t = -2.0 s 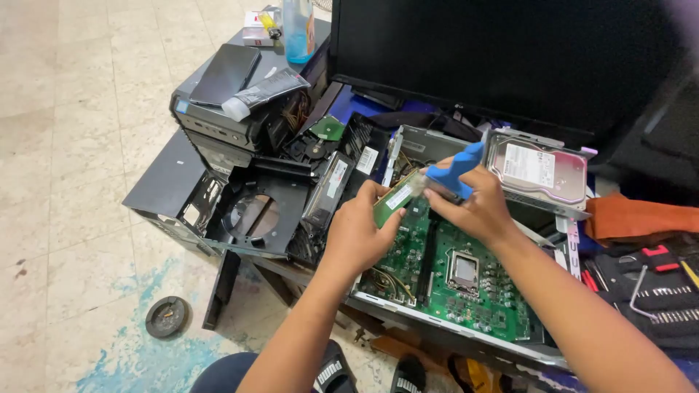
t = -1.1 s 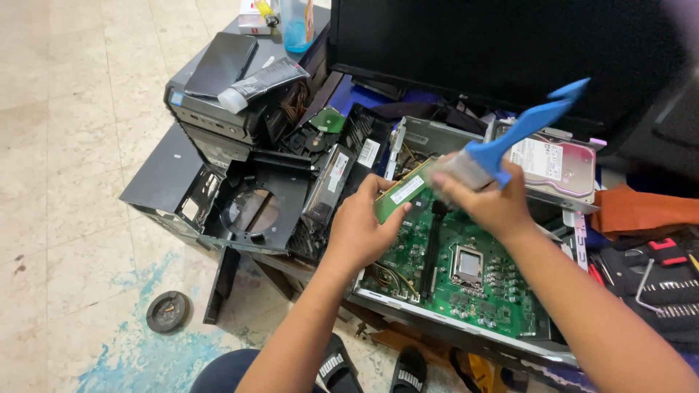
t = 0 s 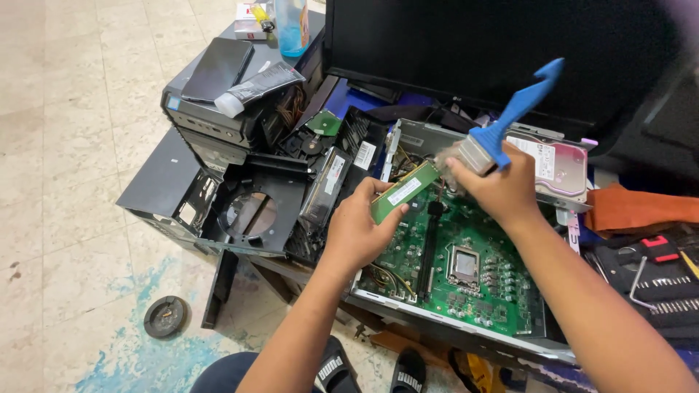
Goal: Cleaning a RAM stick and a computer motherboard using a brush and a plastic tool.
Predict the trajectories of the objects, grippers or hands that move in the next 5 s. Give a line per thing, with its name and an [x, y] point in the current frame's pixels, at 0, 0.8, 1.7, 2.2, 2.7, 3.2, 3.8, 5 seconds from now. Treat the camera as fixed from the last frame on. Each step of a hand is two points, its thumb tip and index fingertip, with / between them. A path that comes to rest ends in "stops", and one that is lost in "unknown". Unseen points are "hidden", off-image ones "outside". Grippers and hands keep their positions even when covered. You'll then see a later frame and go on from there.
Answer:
blue-handled paintbrush: [496, 133] [488, 133] [498, 136] [479, 141] [493, 130] [477, 145] [451, 139] [458, 125]
right hand: [444, 163]/[460, 150] [442, 163]/[457, 145] [441, 167]/[453, 149] [436, 176]/[455, 159] [443, 160]/[463, 148] [433, 174]/[451, 157] [424, 172]/[437, 159] [433, 170]/[448, 149]

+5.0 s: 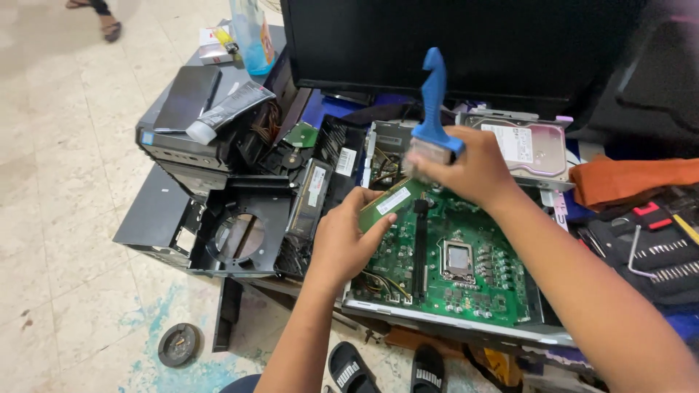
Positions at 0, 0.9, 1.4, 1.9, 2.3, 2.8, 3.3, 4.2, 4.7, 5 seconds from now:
green RAM stick: [390, 204] [386, 195] [380, 208] [399, 226] stops
blue-handled paintbrush: [431, 122] [438, 153] [471, 124] [450, 146] [460, 135] [473, 158] [455, 165] [459, 167] [463, 142] [462, 154]
left hand: [394, 220]/[381, 202] [385, 207]/[360, 174] [365, 191]/[366, 185] [388, 207]/[388, 194] [390, 211]/[389, 195] [388, 209]/[386, 194] [388, 210]/[388, 197] stops
right hand: [413, 170]/[425, 147] [429, 201]/[427, 186] [454, 163]/[427, 174] [415, 223]/[413, 191] [414, 205]/[418, 180] [412, 215]/[416, 192] [411, 219]/[412, 200] [400, 203]/[407, 192] [414, 175]/[421, 167] [412, 198]/[407, 181]

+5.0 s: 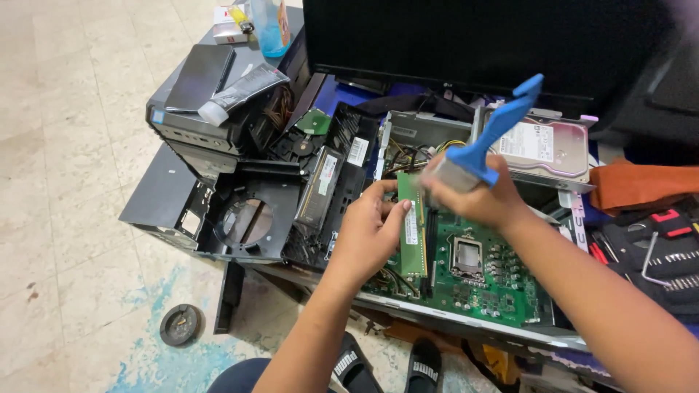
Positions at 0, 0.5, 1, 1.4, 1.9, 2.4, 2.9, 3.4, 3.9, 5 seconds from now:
blue-handled paintbrush: [479, 148] [496, 153] [479, 153] [487, 144] [488, 154] [489, 151] [481, 150] [495, 144] [475, 161] [478, 157]
right hand: [424, 191]/[421, 174] [424, 197]/[425, 177] [414, 199]/[416, 180] [419, 184]/[421, 166] [417, 195]/[420, 178] [422, 198]/[424, 179] [419, 195]/[422, 179] [425, 188]/[427, 169] [414, 203]/[416, 184] [413, 190]/[415, 176]

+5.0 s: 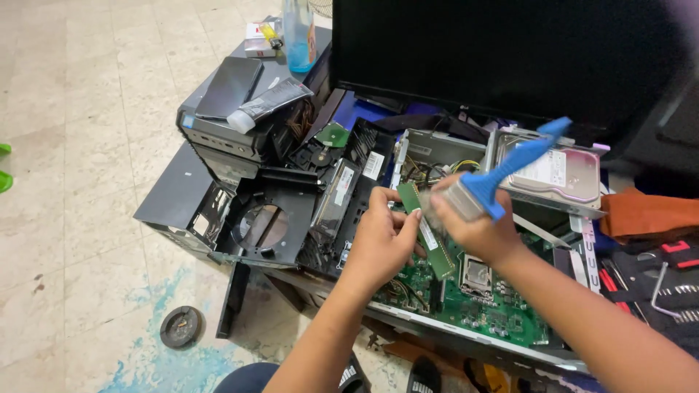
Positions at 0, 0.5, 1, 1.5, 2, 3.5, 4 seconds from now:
blue-handled paintbrush: [491, 178] [507, 171] [490, 164] [509, 183] [507, 162] [486, 172] [518, 183]
right hand: [427, 206]/[429, 192] [435, 188]/[440, 183] [430, 188]/[435, 181] [432, 197]/[438, 187] [437, 181]/[443, 176] [433, 199]/[430, 185] [444, 209]/[446, 197]

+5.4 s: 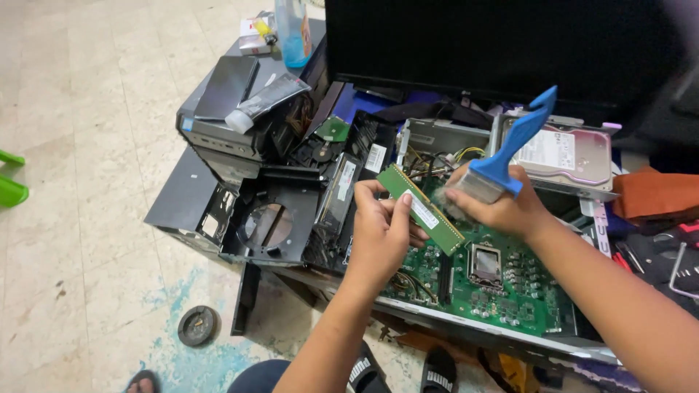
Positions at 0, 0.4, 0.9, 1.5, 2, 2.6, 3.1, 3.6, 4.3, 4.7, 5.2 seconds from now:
green RAM stick: [422, 210] [427, 200] [435, 203] [449, 237] [448, 233] [452, 241] [427, 214] [427, 213] [445, 225] stops
blue-handled paintbrush: [500, 160] [501, 169] [493, 199] [509, 251] [513, 246] [681, 336] [524, 138] [492, 171] [515, 156] [524, 154] [516, 145]
left hand: [404, 199]/[393, 192] [417, 199]/[400, 188] [436, 216]/[426, 203] [448, 315]/[441, 182] [457, 306]/[435, 169] [462, 295]/[445, 183] [459, 253]/[393, 156] [455, 250]/[392, 155] [464, 275]/[421, 164] [462, 268]/[411, 157] [462, 271]/[417, 162]
right hand: [444, 197]/[444, 179] [454, 190]/[444, 181] [454, 197]/[452, 194] [460, 201]/[460, 199] [459, 199]/[460, 196] [637, 331]/[578, 278] [472, 157]/[454, 155] [449, 189]/[435, 176] [442, 170]/[451, 148] [449, 168]/[465, 183] [443, 175]/[446, 169]

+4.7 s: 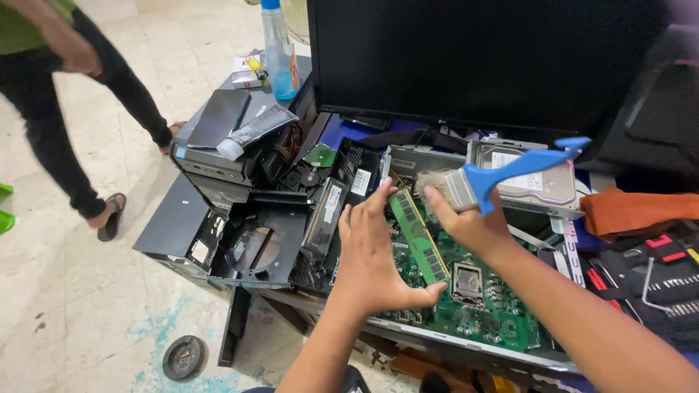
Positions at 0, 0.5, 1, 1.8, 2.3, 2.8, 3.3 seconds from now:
green RAM stick: [418, 237] [419, 240] [416, 238] [417, 240] [404, 229] [407, 232] [416, 234]
blue-handled paintbrush: [493, 177] [486, 169] [486, 174] [490, 177] [474, 182] [483, 173] [477, 176]
left hand: [440, 285]/[387, 182] [440, 288]/[393, 186] [435, 286]/[392, 188] [435, 287]/[396, 191] [429, 268]/[375, 184] [432, 274]/[379, 185] [439, 281]/[387, 185]
right hand: [427, 191]/[442, 205] [422, 198]/[424, 192] [422, 200]/[428, 200] [420, 202]/[419, 194] [417, 218]/[415, 209] [424, 214]/[424, 208] [428, 223]/[420, 209]

